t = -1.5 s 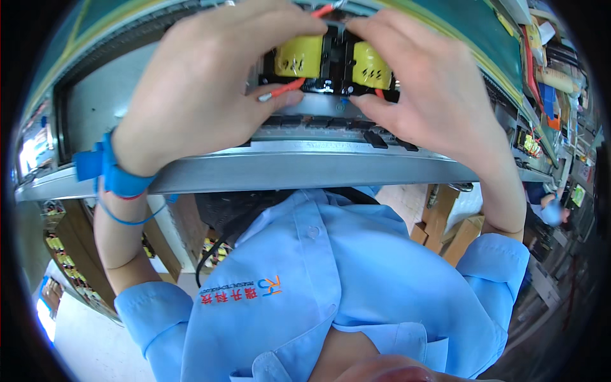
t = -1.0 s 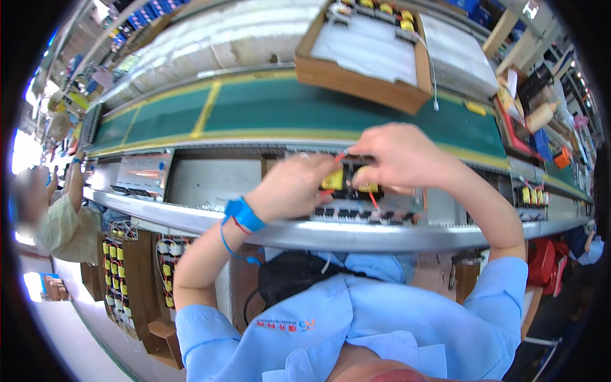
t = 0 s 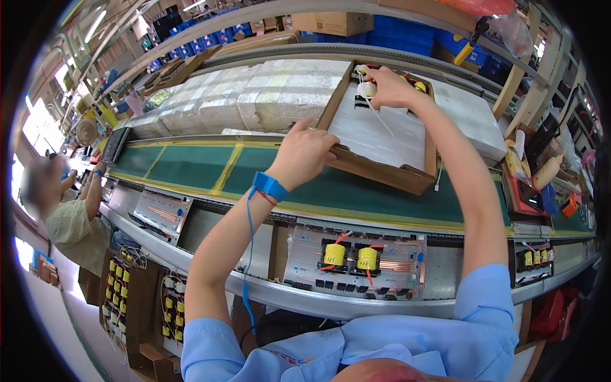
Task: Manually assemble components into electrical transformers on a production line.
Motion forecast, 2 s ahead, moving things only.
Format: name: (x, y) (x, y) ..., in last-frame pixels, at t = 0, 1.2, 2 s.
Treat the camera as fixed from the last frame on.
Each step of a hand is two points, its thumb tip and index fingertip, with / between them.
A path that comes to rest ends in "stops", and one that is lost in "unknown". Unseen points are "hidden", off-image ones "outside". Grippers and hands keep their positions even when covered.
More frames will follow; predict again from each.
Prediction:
white-wrapped transformer with long white wires: (366, 91) (460, 145) (441, 172)
left hand: (331, 157)/(332, 144) (375, 78)/(390, 70) (408, 113)/(413, 91)
right hand: (374, 107)/(368, 81) (457, 160)/(461, 141) (445, 185)/(434, 161)

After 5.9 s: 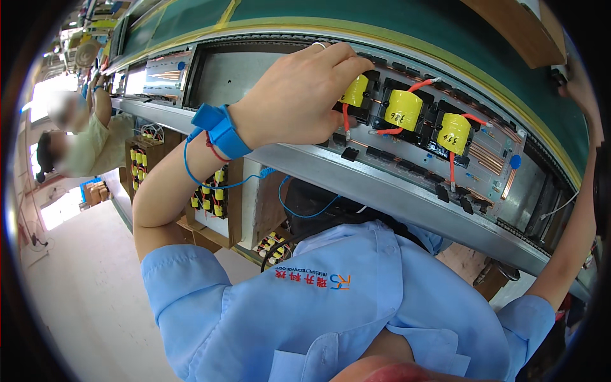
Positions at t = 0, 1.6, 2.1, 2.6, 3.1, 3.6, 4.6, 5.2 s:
white-wrapped transformer with long white wires: (559, 78) hidden (522, 175) (516, 163) (516, 170) (521, 165) (495, 154) (504, 161)
yellow transformer with red leads: (354, 90) (349, 91) (352, 90) (351, 91) (353, 90) (355, 89) (353, 86) (367, 88)
left hand: (326, 106)/(371, 65) (326, 122)/(358, 88) (331, 132)/(352, 87) (325, 128)/(347, 89) (322, 125)/(348, 88) (322, 123)/(349, 88) (342, 130)/(352, 83) (372, 153)/(368, 96)

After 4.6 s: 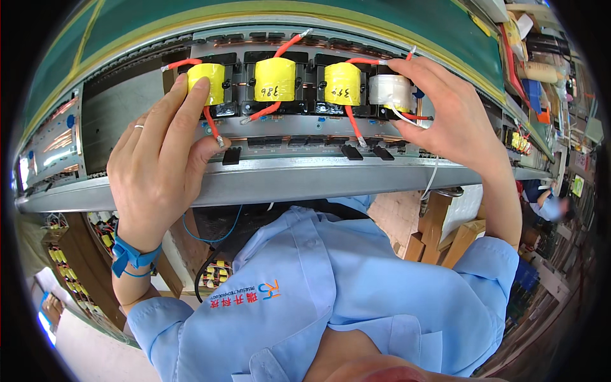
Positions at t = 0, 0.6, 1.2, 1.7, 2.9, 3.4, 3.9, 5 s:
white-wrapped transformer with long white wires: (390, 92) (402, 98) (424, 95) (417, 92) (399, 96) (392, 97) (388, 97) (393, 95)
yellow transformer with red leads: (206, 84) (221, 80) (204, 92) (206, 91) (205, 89) (204, 90) (207, 91) (206, 85)
left hand: (211, 138)/(203, 81) (254, 148)/(226, 88) (217, 124)/(200, 91) (201, 136)/(196, 90) (190, 128)/(198, 90) (196, 119)/(199, 86) (201, 119)/(201, 88) (178, 119)/(176, 98)
right hand: (405, 119)/(394, 64) (412, 116)/(404, 63) (428, 126)/(427, 69) (424, 125)/(419, 67) (413, 120)/(400, 68) (397, 125)/(394, 67) (402, 118)/(389, 70) outside

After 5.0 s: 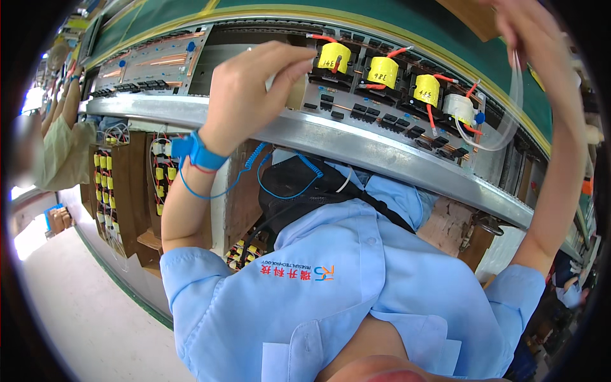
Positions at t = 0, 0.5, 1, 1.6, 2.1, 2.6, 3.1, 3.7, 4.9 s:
left hand: (309, 70)/(312, 56) (328, 76)/(334, 63) (340, 83)/(361, 71) (361, 74)/(359, 55) (383, 87)/(417, 73) (410, 128)/(435, 102) (422, 98)/(443, 87) (457, 134)/(458, 112) (453, 140)/(460, 103)
right hand: (483, 1)/(482, 9) (380, 74)/(354, 53) (411, 103)/(384, 80) (429, 109)/(398, 88) (470, 127)/(457, 93) (465, 116)/(455, 102) (468, 130)/(466, 109) (466, 132)/(470, 127) (467, 132)/(470, 128)

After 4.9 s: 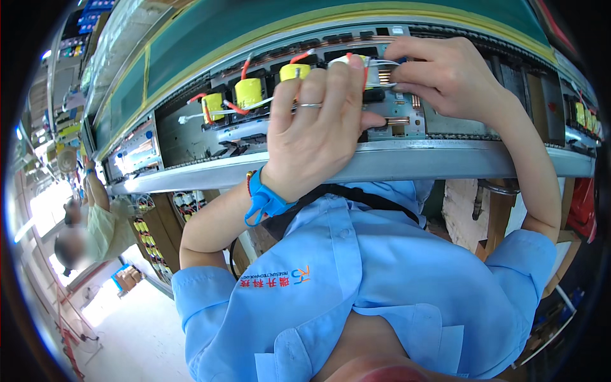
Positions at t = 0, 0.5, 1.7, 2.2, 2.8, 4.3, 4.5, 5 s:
grey circuit board with copper strips: (315, 94) (315, 94) (490, 96) (507, 101) (574, 128) hidden hidden hidden
grey circuit board with copper strips: (134, 153) (134, 153) (134, 153) (134, 153) (134, 153) (198, 113) (265, 94) (310, 92)
left hand: (376, 111)/(356, 63) (170, 99)/(179, 92) (393, 53)/(411, 69) (429, 79)/(428, 75) (175, 363)/outside (175, 121)/(164, 130) (250, 133)/(206, 105) (175, 5)/outside
right hand: (406, 85)/(407, 80) (438, 141)/(427, 118) (404, 94)/(403, 38) (455, 103)/(452, 48) (520, 103)/(566, 83) unknown

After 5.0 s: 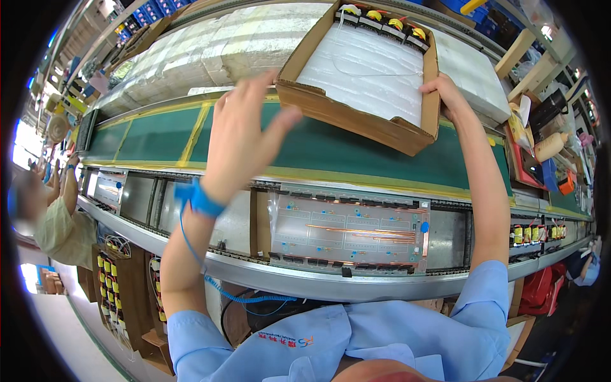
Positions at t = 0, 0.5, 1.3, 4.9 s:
cardboard tray with white foam lining: (363, 74) (330, 84) (336, 90) hidden
yellow transformer with red leads: (395, 24) (395, 24) (334, 13) (329, 227)
yellow transformer with red leads: (418, 34) (418, 34) hidden (460, 154)
left hand: (295, 114)/(275, 73) (278, 76)/(262, 71) (320, 21)/(316, 7) (326, 244)/(335, 204)
right hand: (417, 84)/(419, 76) (390, 80)/(387, 59) (327, 16)/(331, 8) (465, 180)/(461, 156)

